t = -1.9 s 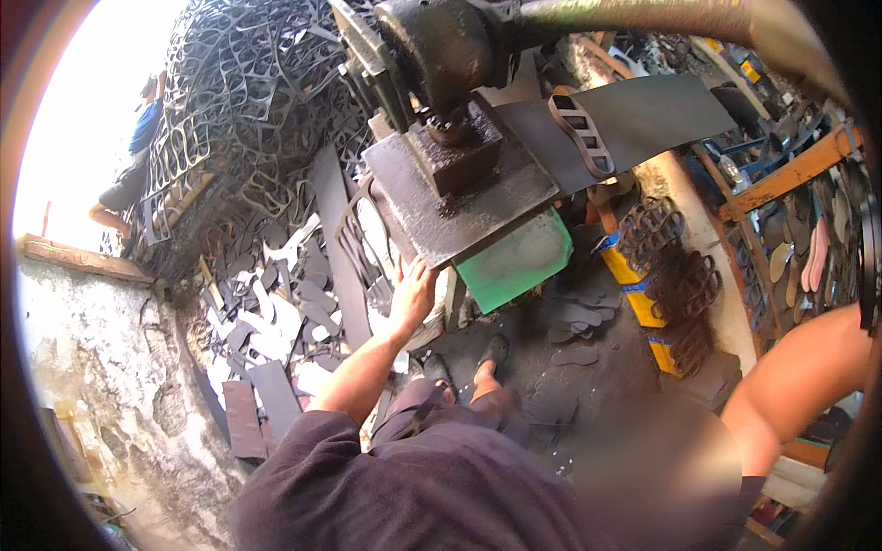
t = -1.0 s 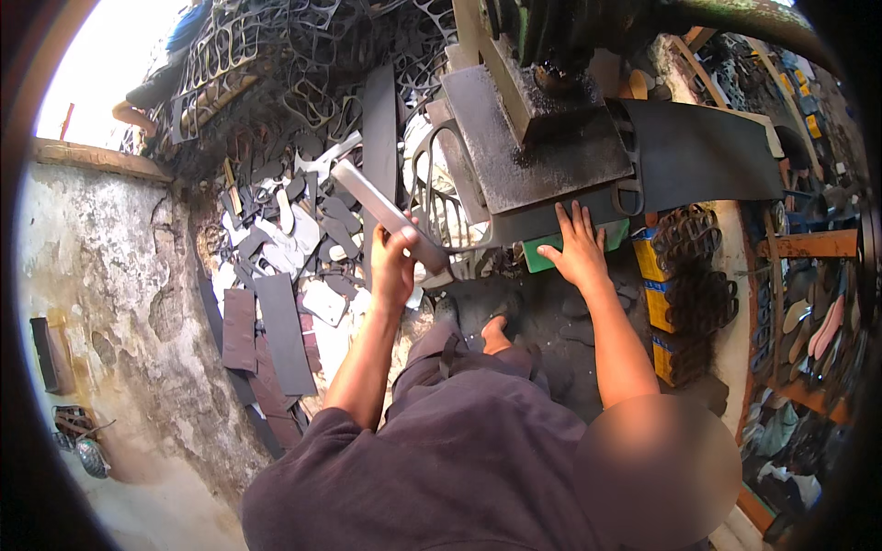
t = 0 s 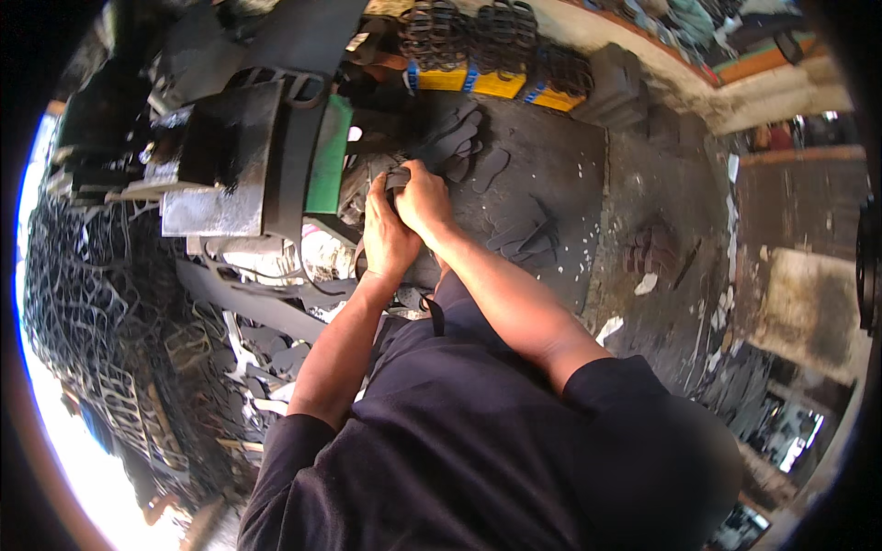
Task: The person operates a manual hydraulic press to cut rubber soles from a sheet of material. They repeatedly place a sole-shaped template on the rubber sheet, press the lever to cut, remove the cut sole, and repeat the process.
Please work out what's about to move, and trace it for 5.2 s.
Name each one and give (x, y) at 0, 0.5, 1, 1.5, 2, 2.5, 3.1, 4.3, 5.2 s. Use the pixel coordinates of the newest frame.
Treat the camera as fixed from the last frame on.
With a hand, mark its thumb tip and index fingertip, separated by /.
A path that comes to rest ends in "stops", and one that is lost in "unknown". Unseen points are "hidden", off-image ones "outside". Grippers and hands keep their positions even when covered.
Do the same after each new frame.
sole-shaped metal cutting die: (397, 183) (326, 225) (326, 130) (313, 27) stops
sole-shaped metal cutting die: (283, 85) (283, 85) (283, 85) (271, 71) (249, 237) (276, 236) (289, 234) hidden hidden
long black rubber sheet: (296, 124) (296, 124) (296, 124) (315, 116) (309, 146) (312, 155) (306, 168) (218, 58) (218, 58)
cut black rubber sole: (415, 239) (497, 234) hidden hidden hidden hidden hidden hidden hidden
left hand: (418, 211)/(377, 176) (359, 236)/(312, 205) (317, 193)/(266, 209) (330, 190)/(309, 226) (286, 265)/(286, 269) (279, 259)/(281, 254) (272, 260)/(268, 260) (102, 139)/(96, 129) (398, 148)/(373, 117)
right hand: (392, 193)/(403, 170) (516, 248)/(513, 254) (349, 152)/(350, 100) (299, 86)/(313, 76) (307, 244)/(304, 221) (308, 258)/(298, 239) (350, 243)/(317, 217) (287, 80)/(295, 52) (422, 51)/(446, 10)

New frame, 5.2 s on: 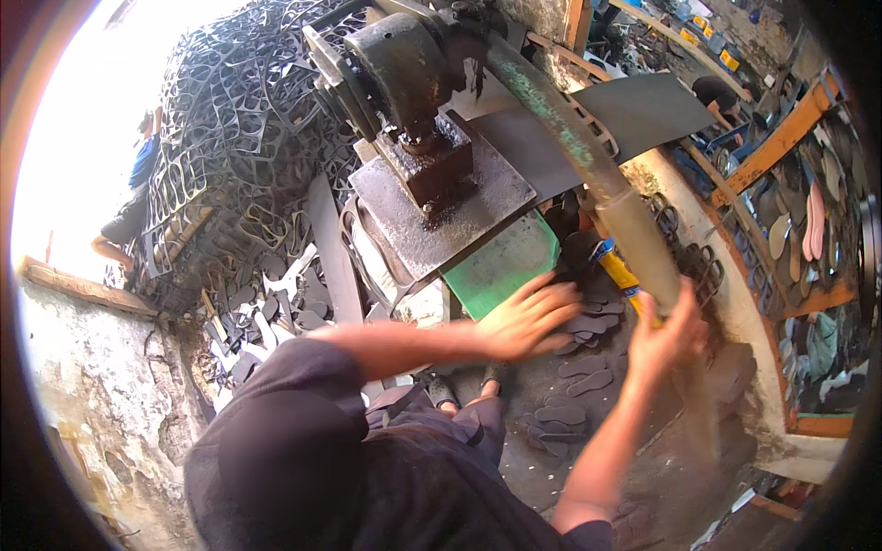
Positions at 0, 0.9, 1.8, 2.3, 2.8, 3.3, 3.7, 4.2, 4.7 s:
sole-shaped metal cutting die: (595, 127) (595, 127) (545, 169) (418, 289) (418, 286) (463, 292) (492, 261) hidden hidden
sole-shaped metal cutting die: hidden (393, 295) (571, 149) stops
long black rubber sheet: (531, 154) (531, 154) (515, 245) (499, 256) (484, 271) (514, 241) (547, 168) (559, 139) hidden
green metal press lever: (593, 165) outside outside outside outside outside outside outside (599, 38)
left hand: (560, 329)/(568, 292) (371, 280)/(350, 274) (411, 286)/(404, 280) (407, 314)/(410, 312) (410, 312)/(416, 308) (426, 283)/(429, 278) (385, 278)/(387, 272) (357, 144)/(347, 129) unknown
right hand: (643, 290)/(685, 274) (668, 63)/(687, 28) (549, 210)/(563, 192) (433, 358)/(451, 328) (420, 336)/(432, 313) (495, 301)/(500, 273) (510, 251)/(520, 231) (531, 216)/(546, 196) (804, 170)/(830, 172)

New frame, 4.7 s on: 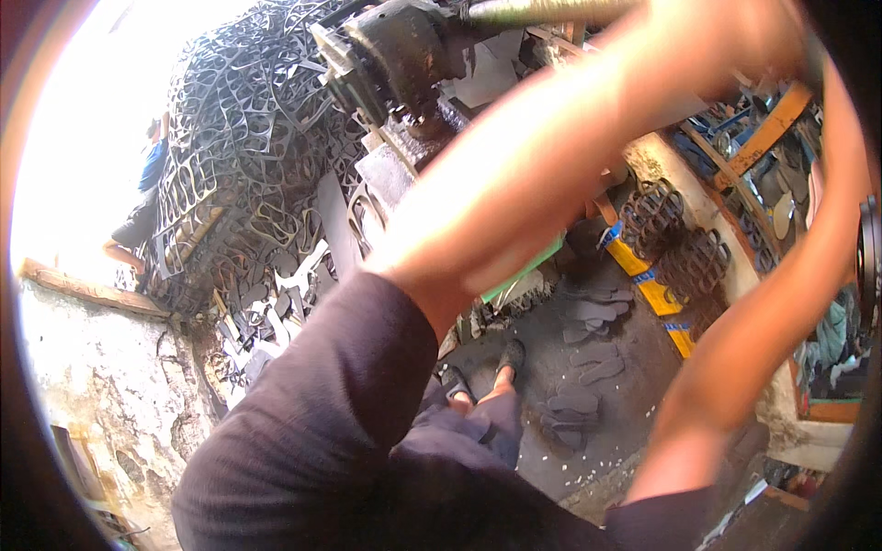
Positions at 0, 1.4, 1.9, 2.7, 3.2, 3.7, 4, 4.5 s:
sole-shaped metal cutting die: hidden (350, 285) (503, 179) (547, 138) (562, 124) stops
sole-shaped metal cutting die: (557, 127) (557, 127) (557, 127) (544, 118) (402, 267) (411, 278) (413, 278) (481, 249)
long black rubber sheet: hidden (494, 227) (494, 227) (515, 242) (512, 237) (501, 248) (501, 250) (539, 154)
green metal press lever: (565, 11) outside stops

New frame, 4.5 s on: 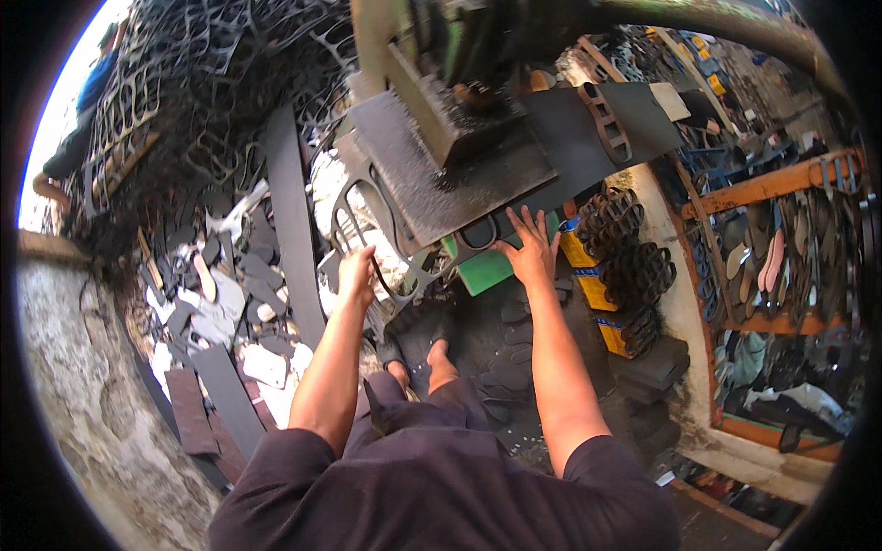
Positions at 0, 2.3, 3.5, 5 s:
sole-shaped metal cutting die: (605, 121) (605, 121) (605, 121) (394, 244)
sole-shaped metal cutting die: (475, 234) (342, 269) (459, 309) (600, 142)
long black rubber sheet: (558, 158) (501, 228) (501, 228) (501, 238)
left hand: (361, 238)/(348, 234) (363, 257)/(308, 242) (469, 341)/(446, 277) (385, 268)/(387, 263)
right hand: (491, 245)/(508, 211) (656, 219)/(657, 186) (510, 351)/(515, 347) (403, 304)/(416, 266)

